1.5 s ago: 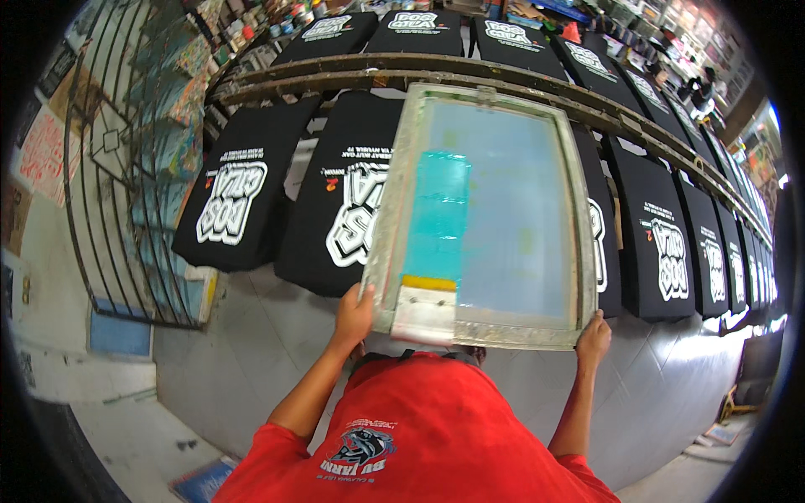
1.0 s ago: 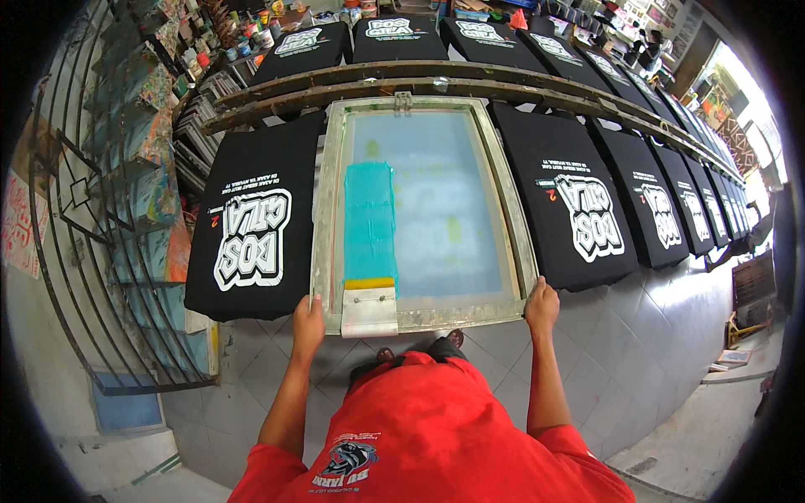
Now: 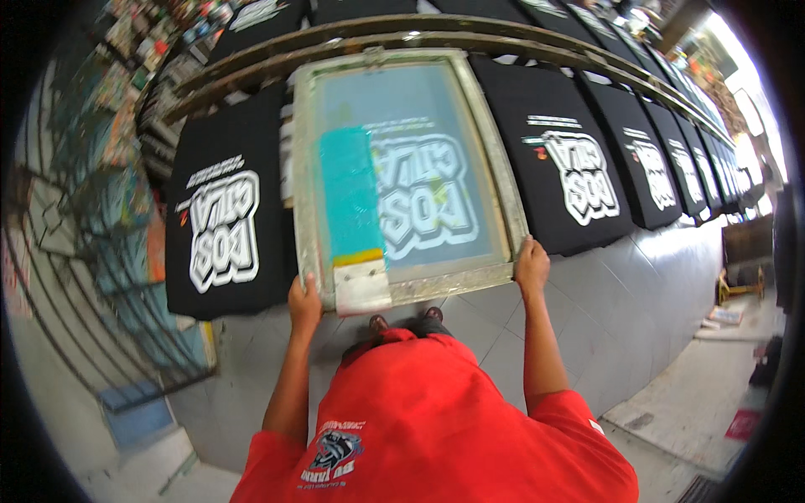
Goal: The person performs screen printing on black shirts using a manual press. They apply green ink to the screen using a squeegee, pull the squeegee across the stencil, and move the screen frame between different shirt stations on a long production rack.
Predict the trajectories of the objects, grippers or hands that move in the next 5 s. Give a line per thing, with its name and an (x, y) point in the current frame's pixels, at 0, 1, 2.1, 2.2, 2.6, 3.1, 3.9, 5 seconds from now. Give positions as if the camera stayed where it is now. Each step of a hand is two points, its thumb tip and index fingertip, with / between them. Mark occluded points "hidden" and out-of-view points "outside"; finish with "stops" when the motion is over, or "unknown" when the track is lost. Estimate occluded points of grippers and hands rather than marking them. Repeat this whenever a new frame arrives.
screen printing frame with teal ink: (402, 174) (391, 182) (386, 171) (386, 171) (385, 171) (384, 173) (397, 175) (225, 219)
metal squeegee with yellow blade: (361, 282) (357, 271) (353, 178) (356, 209) (344, 125) (346, 174) (366, 288) (216, 321)
left hand: (309, 274)/(309, 275) (322, 270)/(321, 277) (321, 279)/(320, 284) (323, 279)/(322, 285) (320, 276)/(319, 282) (320, 276)/(319, 284) (316, 269)/(315, 274) (174, 308)/(183, 307)
right hand: (527, 238)/(529, 240) (375, 274)/(372, 273) (373, 175)/(367, 174) (375, 208)/(368, 204) (357, 125)/(352, 115) (366, 170)/(359, 166) (380, 309)/(392, 274) (366, 278)/(373, 290)

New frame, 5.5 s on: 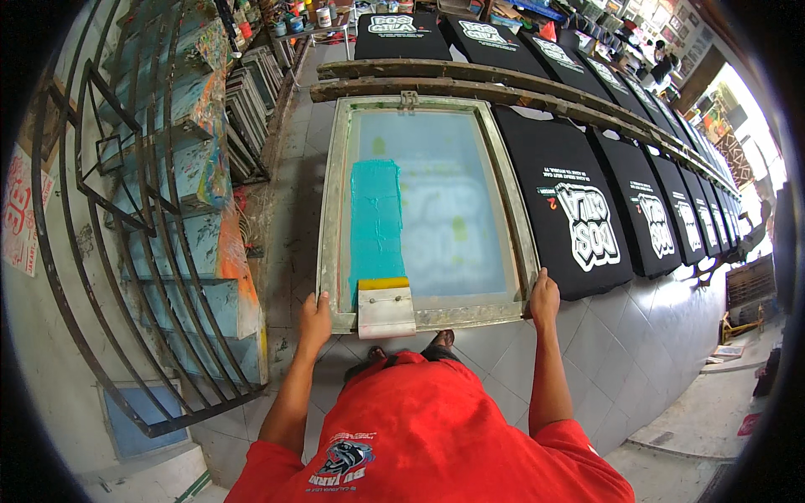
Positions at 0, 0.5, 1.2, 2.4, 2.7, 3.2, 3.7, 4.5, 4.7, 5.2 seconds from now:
metal squeegee with yellow blade: (385, 308) (393, 311) (389, 304) (379, 201) (373, 161) (378, 178) (379, 206) (376, 173) (378, 205) (382, 267)
left hand: (324, 292)/(323, 296) (333, 296)/(327, 300) (336, 294)/(329, 297) (343, 294)/(338, 303) (341, 298)/(339, 304) (341, 301)/(337, 307) (343, 305)/(338, 310) (341, 300)/(337, 306) (341, 298)/(338, 305) (339, 293)/(335, 301)
right hand: (544, 269)/(536, 286) (541, 269)/(535, 283) (399, 317)/(395, 304) (395, 206)/(393, 190) (386, 164)/(385, 157) (390, 179)/(390, 180) (387, 212)/(388, 210) (388, 173)/(387, 173) (391, 201)/(390, 200) (398, 273)/(394, 268)

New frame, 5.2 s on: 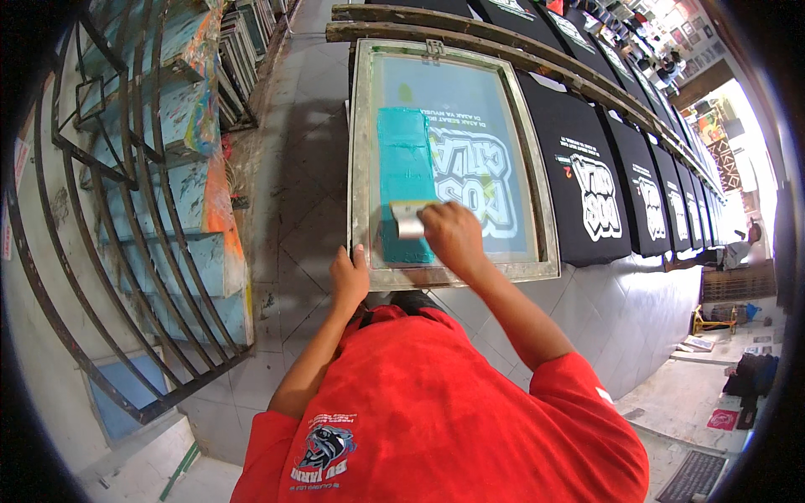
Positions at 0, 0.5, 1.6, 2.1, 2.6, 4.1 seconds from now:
screen printing frame with teal ink: (447, 161) (451, 167) (271, 109) (262, 58) outside outside
metal squeegee with yellow blade: (414, 219) (417, 261) (178, 214) (177, 136) (265, 25) outside
left hand: (358, 245)/(350, 254) (350, 245)/(344, 253) (138, 209)/(144, 211) (142, 138)/(146, 144) (235, 13)/(239, 20) outside
right hand: (430, 225)/(426, 220) (451, 273)/(469, 243) (372, 181)/(370, 200) (343, 106)/(343, 127) (416, 45)/(409, 63) outside

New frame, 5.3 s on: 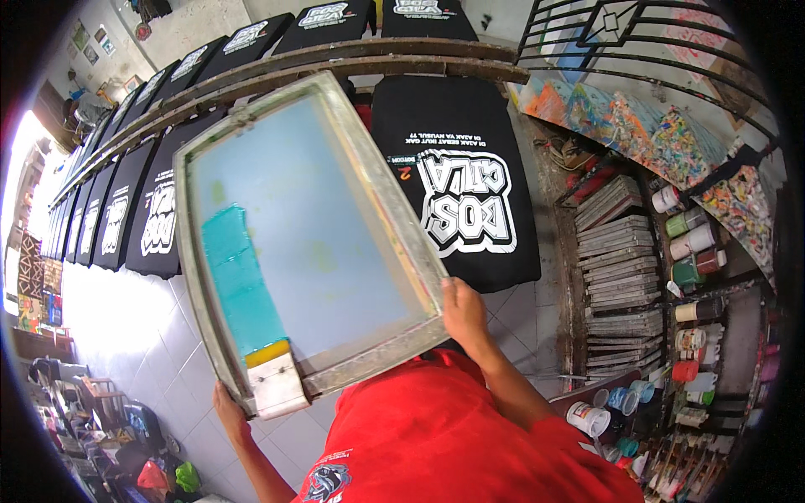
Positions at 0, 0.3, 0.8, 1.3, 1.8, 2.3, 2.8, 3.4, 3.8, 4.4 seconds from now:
screen printing frame with teal ink: (299, 239) (379, 217) (451, 183) (456, 178) (448, 178) (445, 180) (443, 186) (442, 182) stops
metal squeegee with yellow blade: (275, 379) (335, 340) (404, 279) (412, 272) (400, 275) (408, 271) (405, 220) (407, 193) (402, 149) (402, 164)
left hand: (215, 381)/(221, 377) (264, 328)/(276, 330) (334, 259)/(342, 268) (344, 253)/(351, 266) (339, 252)/(342, 263) (352, 251)/(358, 264) (356, 248)/(361, 260) (355, 251)/(360, 265) stops
right hand: (447, 280)/(446, 287) (522, 284)/(514, 295) (566, 258)/(559, 271) (565, 251)/(559, 264) (556, 254)/(550, 266) (416, 309)/(417, 275) (420, 231)/(417, 218) (419, 204)/(423, 196) (414, 156)/(413, 149) (414, 168)/(411, 164)

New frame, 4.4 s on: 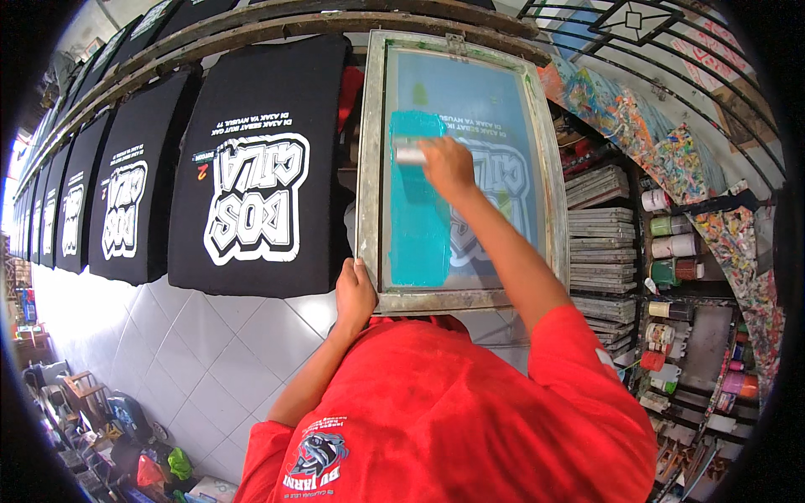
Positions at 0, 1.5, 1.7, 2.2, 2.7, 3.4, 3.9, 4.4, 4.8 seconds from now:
screen printing frame with teal ink: (460, 170) (463, 171) (465, 173) (462, 172) (339, 176) (230, 193) (242, 174) stops
metal squeegee with yellow blade: (414, 151) (420, 272) (419, 285) (414, 280) (264, 302) (175, 302) (195, 281) (202, 280) (190, 281)
left hand: (357, 259)/(360, 272) (356, 253)/(359, 266) (356, 251)/(359, 264) (348, 253)/(351, 268) (209, 271)/(219, 273) (148, 276)/(159, 276) (162, 257)/(174, 266) (169, 255)/(179, 262) (171, 252)/(180, 263)
right hand: (428, 157)/(425, 152) (432, 282)/(428, 265) (413, 312)/(422, 283) (563, 251)/(558, 262) (484, 278)/(482, 277) (343, 278)/(348, 285) (375, 257)/(380, 267) (371, 255)/(384, 261) (218, 327)/(216, 292)

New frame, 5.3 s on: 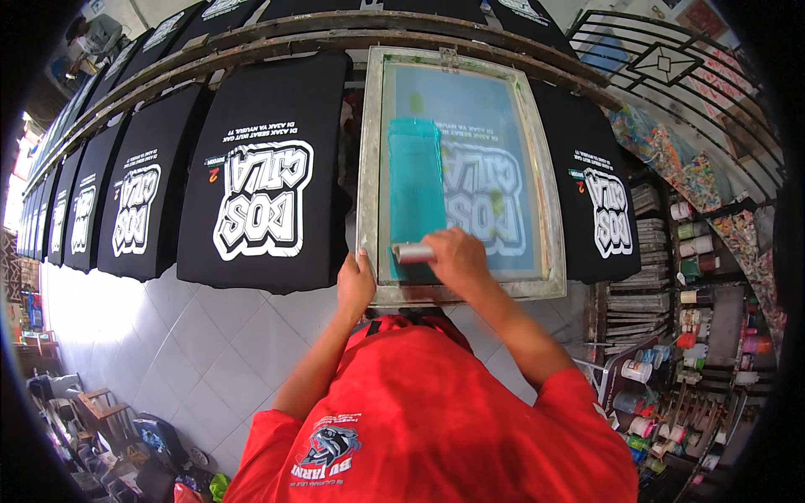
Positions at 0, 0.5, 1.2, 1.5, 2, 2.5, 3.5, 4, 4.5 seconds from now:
screen printing frame with teal ink: (458, 172) (456, 170) (454, 168) (455, 172) (461, 177) (462, 178) (243, 185) (254, 174) (245, 177)
metal squeegee with yellow blade: (414, 253) (414, 142) (419, 187) (419, 122) (420, 266) (408, 274) (219, 285) (223, 270) (223, 271)
left hand: (360, 250)/(362, 265) (361, 253)/(362, 270) (362, 256)/(363, 272) (363, 253)/(363, 269) (361, 247)/(362, 262) (351, 247)/(355, 263) (167, 262)/(179, 270) (175, 244)/(186, 254) (180, 246)/(189, 255)
right hand: (433, 253)/(431, 241) (429, 146)/(430, 144) (431, 185)/(427, 177) (429, 128)/(435, 124) (430, 283)/(429, 263) (554, 256)/(568, 256) (375, 270)/(378, 280) (378, 262)/(382, 273) (351, 264)/(373, 261)

